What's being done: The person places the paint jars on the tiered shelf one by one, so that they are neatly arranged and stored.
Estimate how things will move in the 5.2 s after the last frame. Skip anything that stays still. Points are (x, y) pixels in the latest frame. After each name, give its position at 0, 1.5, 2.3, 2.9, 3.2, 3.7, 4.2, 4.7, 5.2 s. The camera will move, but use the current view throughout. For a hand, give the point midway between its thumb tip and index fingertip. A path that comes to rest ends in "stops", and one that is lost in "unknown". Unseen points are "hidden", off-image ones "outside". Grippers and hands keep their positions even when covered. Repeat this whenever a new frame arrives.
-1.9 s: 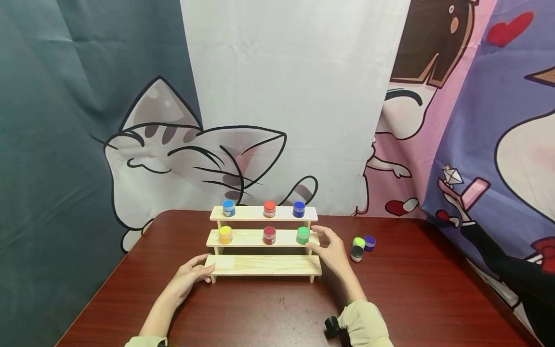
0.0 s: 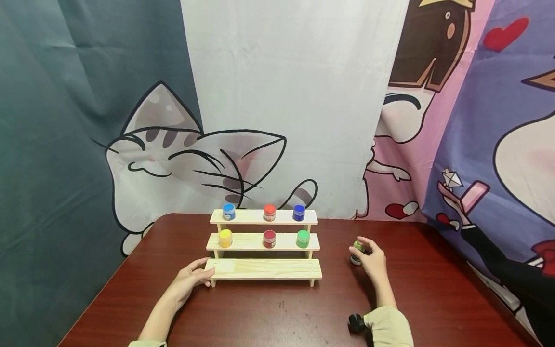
black paint jar: (356, 258) (358, 256) (358, 251) (359, 246) (354, 239) (335, 230) (296, 231) (253, 250) (231, 262)
right hand: (355, 244) (353, 257) (354, 251) (353, 244) (350, 236) (330, 228) (290, 230) (246, 250) (223, 264)

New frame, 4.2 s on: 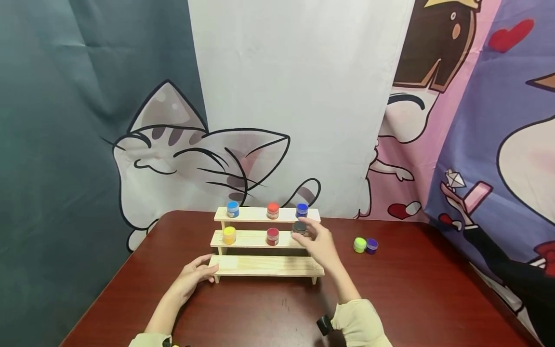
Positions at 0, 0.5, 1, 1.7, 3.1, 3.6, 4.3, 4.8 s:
black paint jar: (299, 229) (257, 247) (235, 259) (227, 262) stops
right hand: (293, 229) (250, 247) (227, 260) (220, 264) (282, 218) (321, 218) (350, 219) (373, 227)

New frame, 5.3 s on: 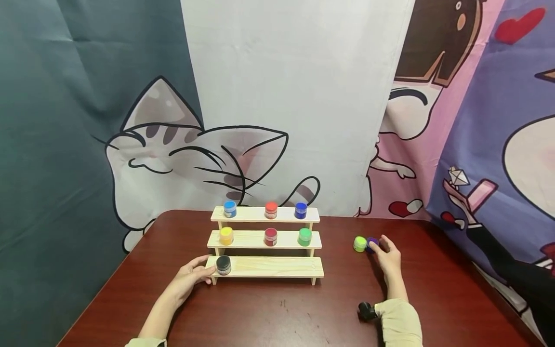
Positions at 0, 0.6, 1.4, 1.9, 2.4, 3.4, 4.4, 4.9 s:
purple paint jar: (372, 245) (372, 245) (373, 246) (377, 244) (382, 236) (369, 222) (342, 215) (322, 220)
right hand: (379, 240) (374, 245) (375, 246) (378, 243) (382, 235) (369, 221) (341, 216) (320, 220)

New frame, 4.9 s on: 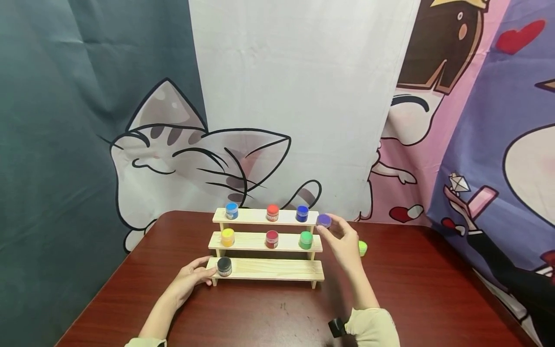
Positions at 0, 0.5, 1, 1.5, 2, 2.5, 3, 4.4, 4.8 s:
purple paint jar: (323, 223) (302, 232) (286, 244) (276, 254) (271, 265) stops
right hand: (321, 223) (300, 231) (283, 246) (272, 256) (268, 266) (269, 268) (271, 262) (318, 227) (329, 225)

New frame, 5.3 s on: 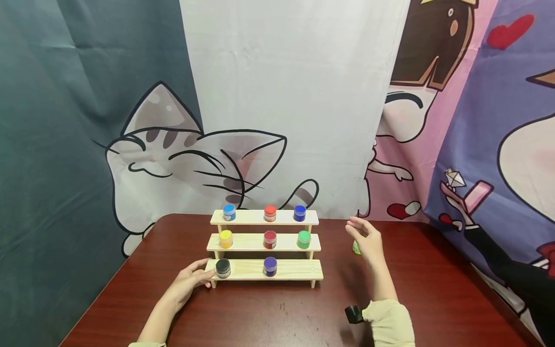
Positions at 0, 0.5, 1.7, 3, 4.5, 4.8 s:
lime green paint jar: (356, 247) (356, 247) (359, 246) (361, 245) (359, 225) (356, 224)
right hand: (348, 223) (365, 232) (362, 243) (364, 243) (360, 223) (358, 222)

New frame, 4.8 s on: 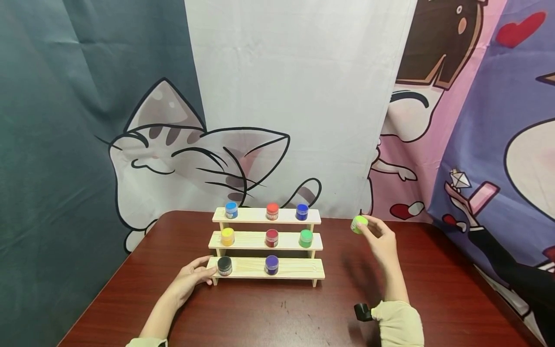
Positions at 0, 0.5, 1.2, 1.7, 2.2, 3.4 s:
lime green paint jar: (359, 225) (345, 229) (329, 238) (324, 242) (315, 250) (306, 262)
right hand: (360, 222) (346, 227) (328, 237) (323, 241) (314, 250) (306, 264)

